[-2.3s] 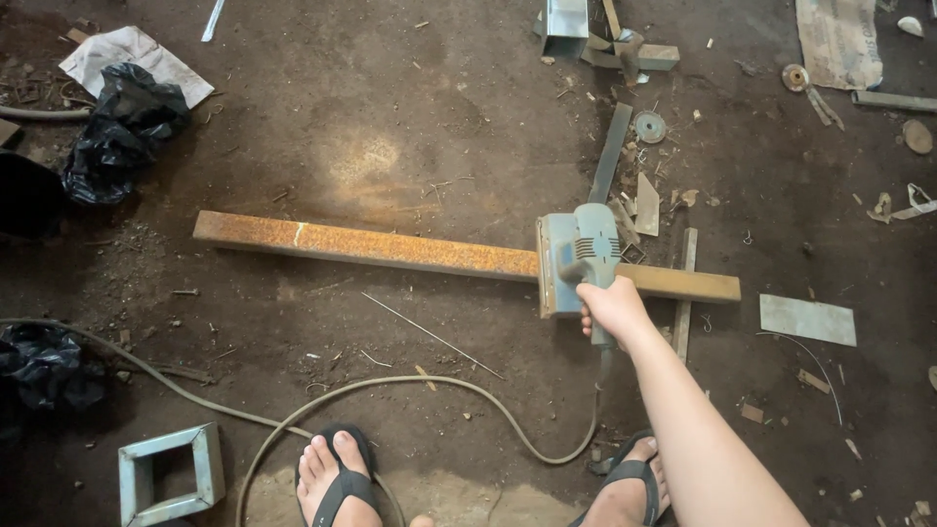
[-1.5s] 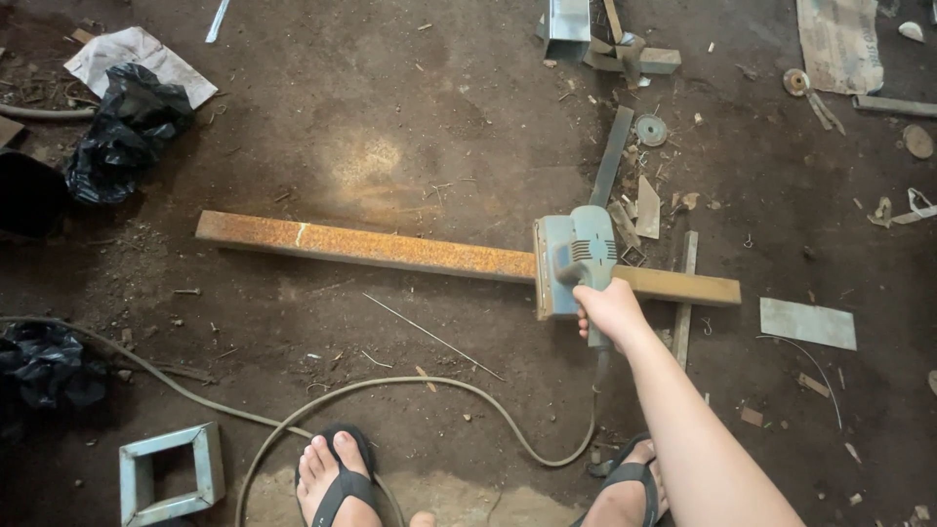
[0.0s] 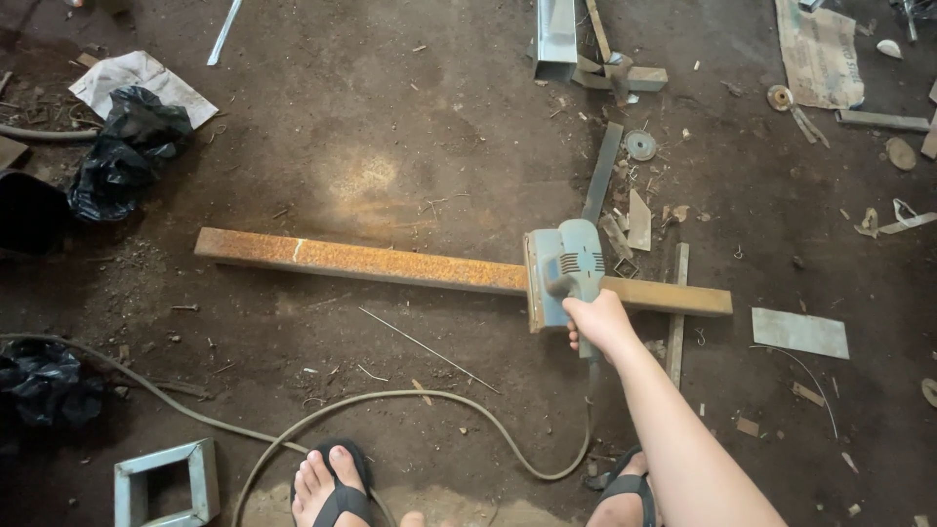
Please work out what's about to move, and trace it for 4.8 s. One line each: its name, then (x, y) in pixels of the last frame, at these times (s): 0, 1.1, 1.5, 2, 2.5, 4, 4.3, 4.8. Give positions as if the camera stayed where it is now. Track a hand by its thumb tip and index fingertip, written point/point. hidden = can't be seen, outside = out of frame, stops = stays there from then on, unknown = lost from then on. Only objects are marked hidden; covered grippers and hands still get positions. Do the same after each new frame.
blue-gray electric sander: (565, 275) (567, 270) (570, 277) (627, 285) (568, 263) (556, 272) (559, 274) (549, 272)
right hand: (568, 309)/(575, 312) (571, 300)/(567, 309) (576, 308)/(574, 312) (625, 308)/(632, 312) (569, 288)/(568, 299) (562, 300)/(559, 304) (563, 302)/(561, 309) (554, 300)/(551, 308)

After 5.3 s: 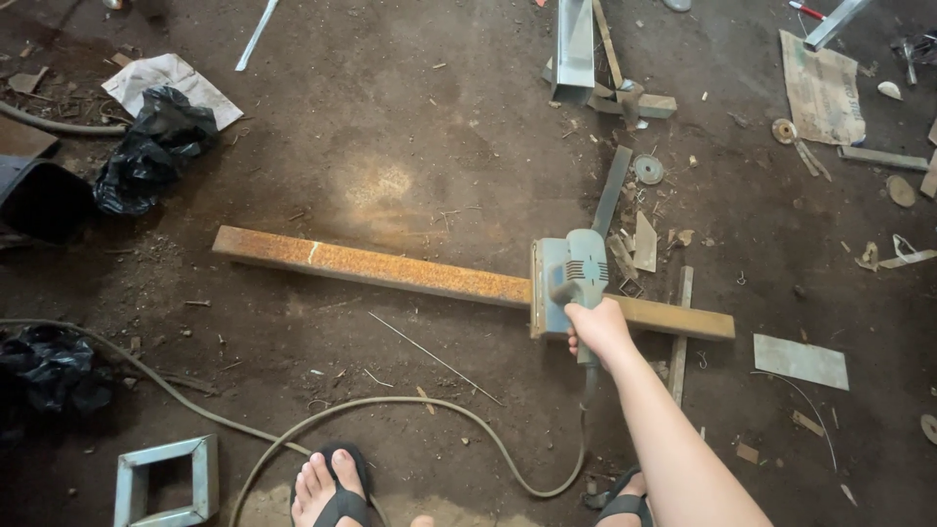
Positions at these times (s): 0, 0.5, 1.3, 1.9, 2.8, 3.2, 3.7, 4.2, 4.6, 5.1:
blue-gray electric sander: (570, 284) (558, 287) (555, 285) (554, 281) (549, 282) (559, 285) (548, 287) (549, 286) (544, 289) (550, 284)
left hand: (340, 457)/(314, 456) (338, 458)/(312, 454) (340, 457)/(314, 458) (342, 456)/(316, 458) (339, 454)/(316, 459) (339, 457)/(315, 458) (340, 457)/(316, 460) (338, 457)/(315, 458) (342, 454)/(335, 455) (338, 444)/(337, 447)
right hand: (572, 310)/(570, 315) (563, 316)/(558, 323) (561, 314)/(554, 316) (558, 308)/(554, 311) (555, 310)/(550, 317) (562, 313)/(559, 316) (553, 317)/(548, 321) stops

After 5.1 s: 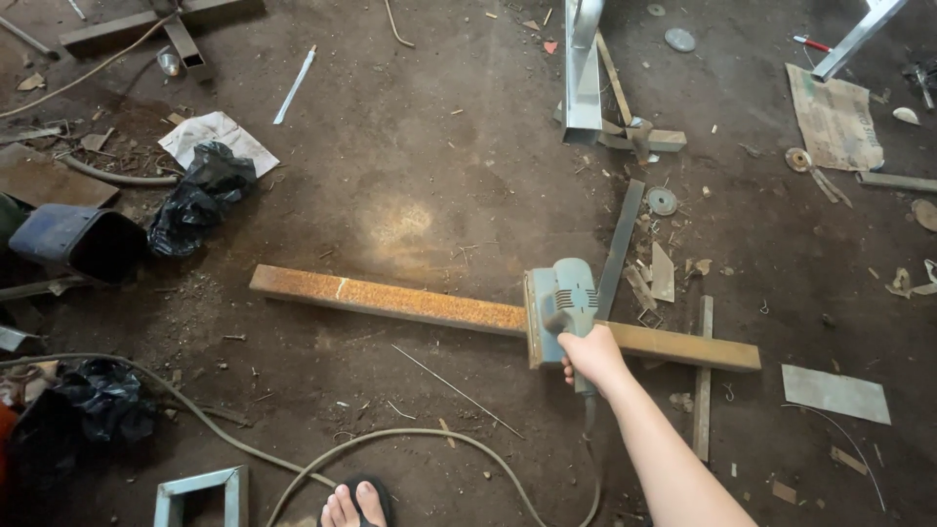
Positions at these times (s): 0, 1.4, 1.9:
blue-gray electric sander: (562, 312) (566, 300) (639, 304)
right hand: (568, 340)/(563, 343) (571, 332)/(576, 336) (638, 331)/(639, 339)

